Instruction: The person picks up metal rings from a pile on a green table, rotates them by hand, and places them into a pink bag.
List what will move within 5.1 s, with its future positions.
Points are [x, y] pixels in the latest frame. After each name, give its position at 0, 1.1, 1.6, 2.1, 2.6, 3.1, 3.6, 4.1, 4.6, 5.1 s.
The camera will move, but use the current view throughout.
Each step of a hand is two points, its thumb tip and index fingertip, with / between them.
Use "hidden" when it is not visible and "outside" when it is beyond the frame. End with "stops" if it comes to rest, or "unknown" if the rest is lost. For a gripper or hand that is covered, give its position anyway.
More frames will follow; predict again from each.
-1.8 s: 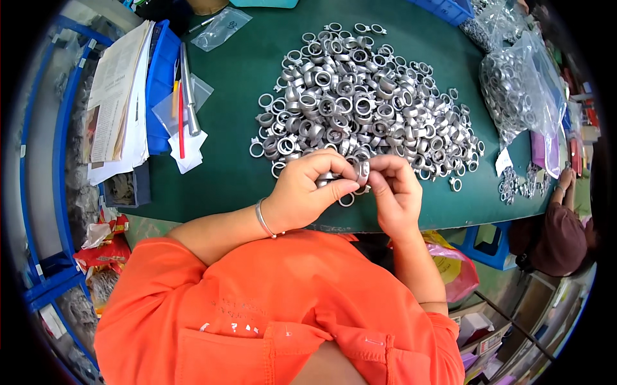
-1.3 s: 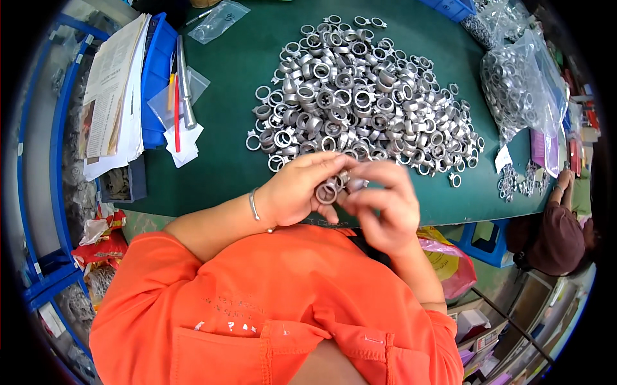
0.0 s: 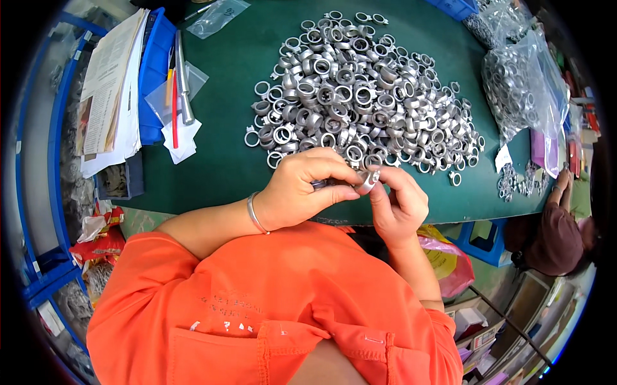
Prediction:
handful of silver rings: [324, 183] [313, 171] [314, 179] [312, 176] [316, 171] [320, 176] [325, 197] [320, 195] [316, 190] [322, 178]
silver metal ring: [370, 180] [356, 171] [352, 173] [353, 173] [361, 174] [359, 176] [357, 181] [509, 106] hidden hidden
left hand: [350, 194]/[356, 183] [336, 177]/[338, 173] [341, 188]/[344, 181] [344, 182]/[345, 178] [344, 174]/[346, 176] [347, 170]/[347, 180] [346, 170]/[345, 193] [341, 180]/[338, 194] [337, 174]/[336, 189] [344, 181]/[345, 186]
right hand: [366, 179]/[373, 170] [354, 186]/[361, 178] [365, 177]/[361, 158] [349, 191]/[361, 157] [350, 187]/[363, 156] [348, 189]/[362, 164] [346, 191]/[364, 173] [502, 108]/[513, 107] [397, 176]/[393, 172] [363, 193]/[367, 187]

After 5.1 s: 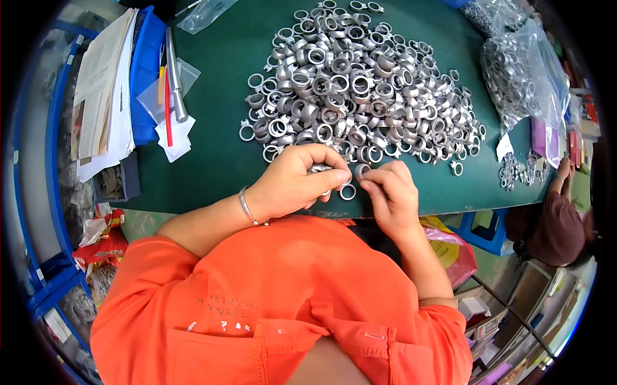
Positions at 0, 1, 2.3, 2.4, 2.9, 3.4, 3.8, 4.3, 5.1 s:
handful of silver rings: [319, 170] [322, 177] [326, 168] [326, 171] [327, 171] [323, 194] [327, 168] [318, 165] hidden
silver metal ring: hidden hidden hidden hidden hidden [376, 149] [362, 161] [368, 159] hidden
left hand: [343, 173]/[344, 178] [349, 191]/[349, 178] [349, 175]/[352, 173] [351, 182]/[353, 177] [345, 177]/[354, 156] [344, 175]/[347, 178] [354, 176]/[356, 170] [349, 159]/[346, 142] [346, 131]/[352, 123]
right hand: [363, 185]/[366, 179] [354, 188]/[366, 164] [363, 185]/[370, 177] [365, 184]/[369, 179] [361, 188]/[377, 168] [379, 155]/[386, 147] [366, 178]/[370, 170] [390, 151]/[375, 130] [447, 246]/[445, 245]

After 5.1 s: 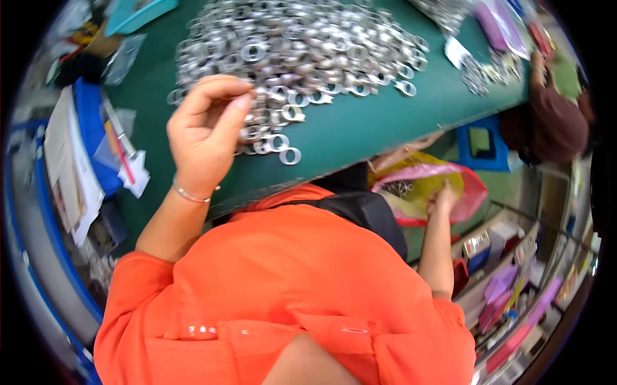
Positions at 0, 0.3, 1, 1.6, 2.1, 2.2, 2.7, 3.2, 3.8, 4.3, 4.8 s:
handful of silver rings: hidden hidden hidden hidden hidden hidden [259, 173] [253, 152] [252, 155] [250, 152] [253, 156]
silver metal ring: [290, 156] [290, 156] [303, 150] hidden hidden hidden hidden hidden hidden hidden hidden
silver metal ring: hidden [286, 114] [286, 114] [286, 114] [286, 114] [286, 114] [290, 114] [286, 130] [285, 132] [280, 134] [283, 138]
left hand: [243, 100]/[244, 90] [239, 124]/[239, 113] [294, 165]/[293, 156] [254, 134]/[259, 143] [284, 151]/[284, 149] [285, 154]/[284, 151] [274, 143]/[276, 149] [284, 148]/[284, 140] [278, 144]/[288, 139] [279, 150]/[275, 139] [283, 155]/[276, 145]
right hand: [446, 177]/[444, 177] [311, 170]/[305, 158] [316, 145]/[311, 135] [304, 148]/[295, 139] [297, 154]/[299, 149] [297, 153]/[299, 147] [300, 124]/[301, 117] [301, 138]/[299, 123] [288, 151]/[291, 135] [293, 135]/[288, 123] [295, 137]/[287, 128]

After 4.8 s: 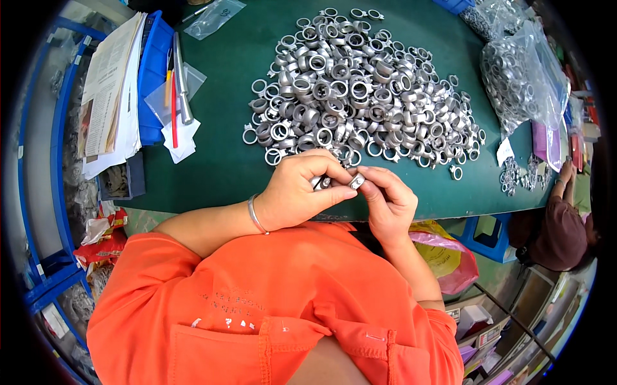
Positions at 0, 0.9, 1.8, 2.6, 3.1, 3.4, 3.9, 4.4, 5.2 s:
handful of silver rings: [322, 183] [315, 180] [300, 165] [319, 171] [319, 174] [321, 172] [316, 183] [330, 182] [319, 184]
silver metal ring: [357, 181] [432, 145] hidden hidden hidden hidden hidden hidden hidden
silver metal ring: [354, 158] [354, 158] [350, 161] [355, 171] [361, 169] [358, 178] hidden hidden hidden
silver metal ring: hidden hidden hidden hidden hidden [363, 166] [364, 166] [361, 179] hidden
left hand: [348, 194]/[347, 184] [340, 189]/[340, 178] [328, 164]/[329, 160] [346, 178]/[345, 174] [344, 181]/[343, 172] [345, 176]/[350, 163] [332, 151]/[339, 161] [355, 190]/[353, 182] [340, 180]/[337, 180]
right hand: [361, 181]/[359, 171] [435, 145]/[442, 136] [366, 174]/[367, 160] [359, 180]/[363, 173] [356, 185]/[368, 156] [356, 187]/[368, 174] [373, 176]/[372, 167] [365, 186]/[365, 184] [361, 150]/[371, 140]

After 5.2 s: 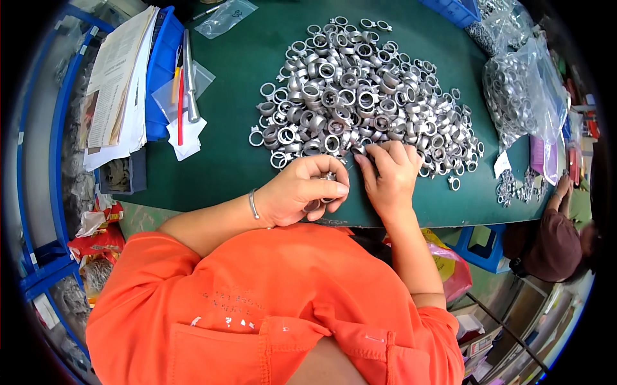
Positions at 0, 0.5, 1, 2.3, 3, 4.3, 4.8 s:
handful of silver rings: [323, 190] [325, 176] [320, 174] [318, 180] [315, 177] [314, 168] [401, 244]
silver metal ring: [360, 150] [360, 176] [367, 180] [354, 171] [346, 176] [359, 169] hidden
left hand: [343, 187]/[341, 186] [348, 183]/[350, 183] [343, 183]/[345, 173] [338, 187]/[343, 178] [339, 186]/[338, 172] [339, 176]/[340, 158] [391, 185]/[393, 178]
right hand: [363, 158]/[373, 149] [360, 184]/[362, 186] [363, 193]/[383, 169] [352, 183]/[366, 164] [350, 184]/[359, 172] [355, 182]/[379, 159] [398, 152]/[380, 140]

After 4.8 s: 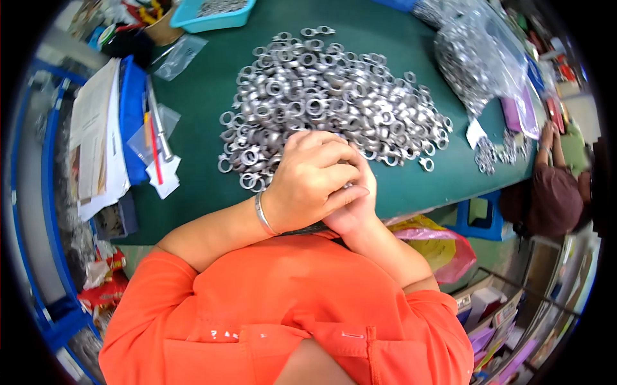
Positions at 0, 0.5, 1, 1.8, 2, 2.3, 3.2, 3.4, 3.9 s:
handful of silver rings: [389, 236] [431, 256] hidden hidden hidden hidden hidden hidden hidden
silver metal ring: [427, 165] [427, 165] [427, 165] [376, 188] [363, 190] [351, 185] [312, 172] hidden hidden
left hand: [354, 182]/[353, 175] [355, 180]/[357, 175] [357, 192]/[356, 190] [362, 198]/[362, 183] [348, 172]/[360, 176] [340, 172]/[342, 183] [341, 172]/[343, 170] [343, 178]/[344, 172] [332, 167]/[341, 164]
right hand: [358, 148]/[335, 141] [446, 250]/[438, 246] [425, 176]/[428, 167] [371, 195]/[374, 188] [362, 208]/[357, 201] [365, 135]/[372, 128] [353, 176]/[363, 163] [371, 157]/[354, 152] [350, 179]/[362, 159]

